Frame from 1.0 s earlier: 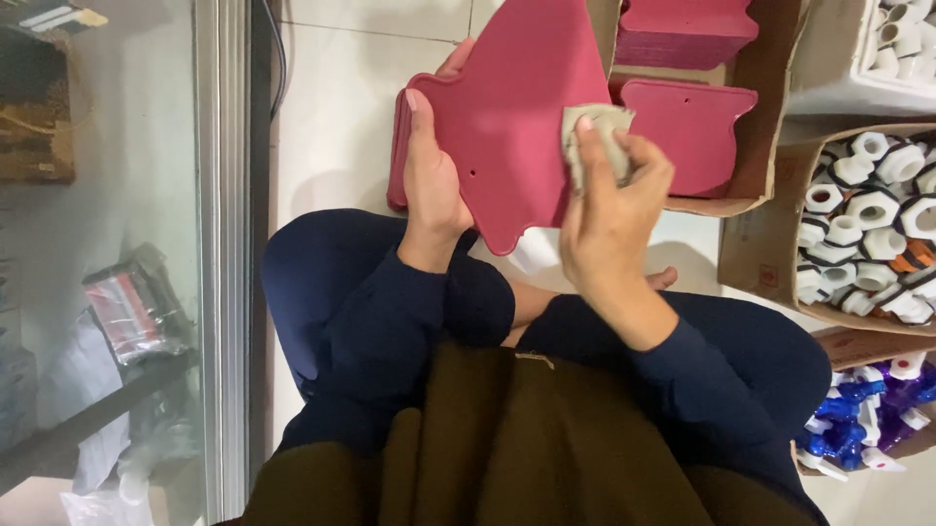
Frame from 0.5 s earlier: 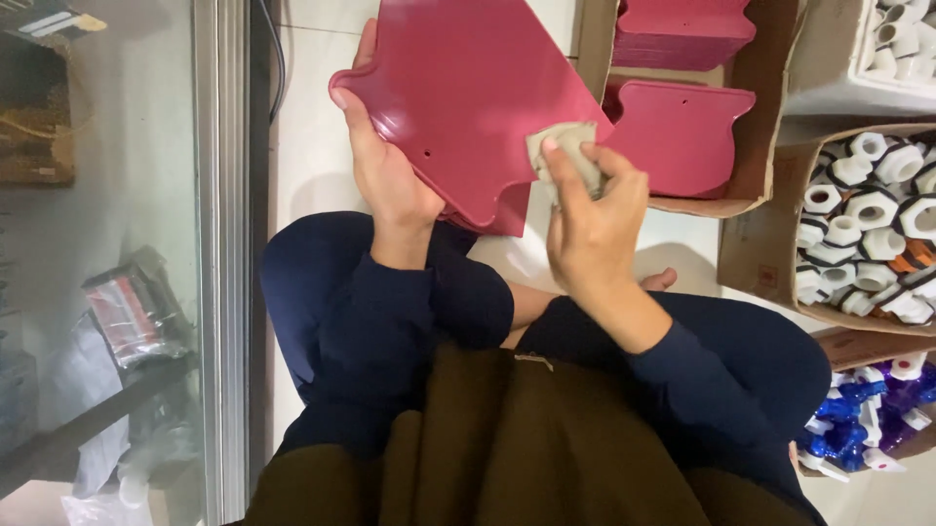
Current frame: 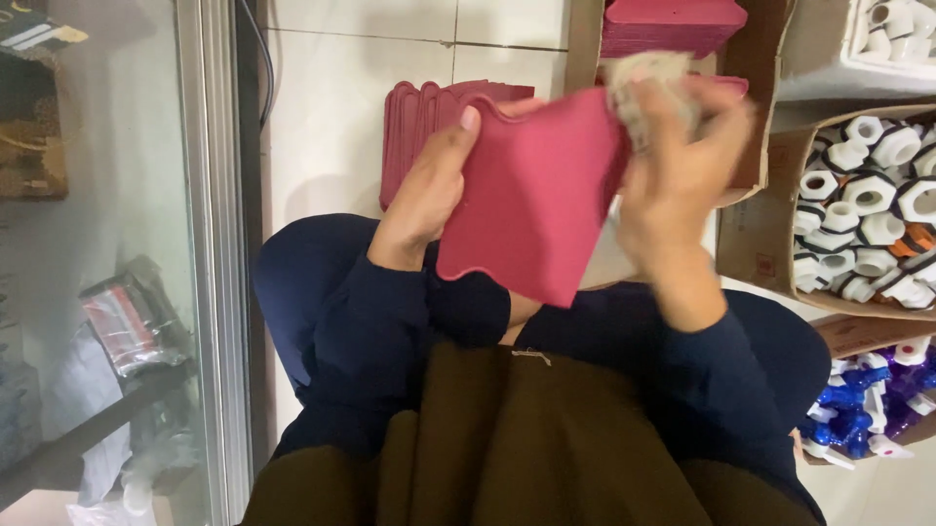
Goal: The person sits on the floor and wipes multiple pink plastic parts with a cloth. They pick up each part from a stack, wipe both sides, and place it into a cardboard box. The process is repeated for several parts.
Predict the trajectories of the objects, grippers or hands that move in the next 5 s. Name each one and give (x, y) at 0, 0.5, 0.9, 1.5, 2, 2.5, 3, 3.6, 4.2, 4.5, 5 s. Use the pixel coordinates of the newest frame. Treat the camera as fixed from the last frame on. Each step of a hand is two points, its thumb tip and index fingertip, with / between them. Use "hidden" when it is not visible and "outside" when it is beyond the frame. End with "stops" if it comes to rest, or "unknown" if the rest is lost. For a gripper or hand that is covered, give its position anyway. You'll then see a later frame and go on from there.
beige wiping cloth: (651, 95) (707, 165) (616, 225) (609, 119) (821, 71) (615, 122) (637, 109) (560, 150) (610, 118) (736, 84) (665, 138)
flat pink plastic part: (529, 197) (592, 120) (572, 163) (589, 149) (607, 154) (579, 200) (556, 127) (516, 92) (525, 108) (580, 110) (621, 69)
left hand: (469, 106)/(518, 130) (448, 100)/(515, 149) (498, 144)/(508, 148) (530, 149)/(556, 152) (547, 158)/(565, 151) (547, 162)/(587, 156) (473, 99)/(531, 109) (410, 92)/(471, 83) (438, 96)/(483, 80) (513, 134)/(517, 143) (577, 185)/(547, 86)
right hand: (656, 124)/(649, 76) (639, 169)/(648, 129) (612, 244)/(587, 207) (605, 142)/(587, 105) (788, 82)/(816, 33) (598, 143)/(600, 92) (609, 140)/(608, 92) (551, 168)/(549, 135) (607, 145)/(601, 92) (713, 96)/(714, 83) (713, 107)/(682, 112)

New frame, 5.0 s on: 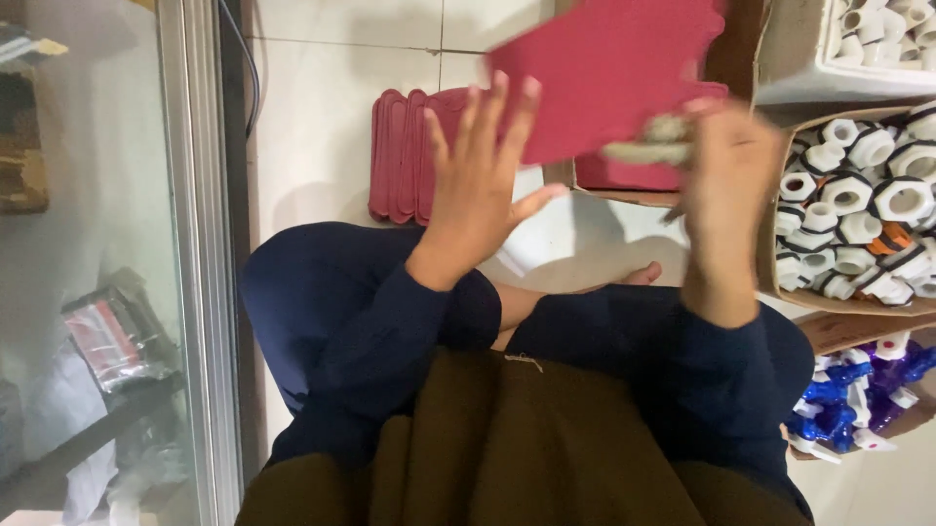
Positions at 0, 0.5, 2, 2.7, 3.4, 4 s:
beige wiping cloth: (651, 143) (698, 53) (795, 144) (623, 138) (649, 119) (803, 102)
flat pink plastic part: (607, 76) (658, 9) (667, 24) stops
flat pink plastic part: (450, 110) (450, 110) (524, 192) (571, 167) (616, 194) (658, 197)
left hand: (566, 190)/(535, 93) (519, 143)/(478, 72) (477, 147)/(472, 166) (487, 131)/(501, 117) (524, 161)/(548, 143) (518, 154)/(547, 139)
right hand: (696, 113)/(667, 118) outside/(737, 42) (838, 121)/(778, 105) (625, 143)/(636, 101) (617, 143)/(664, 91) (828, 98)/(849, 72)

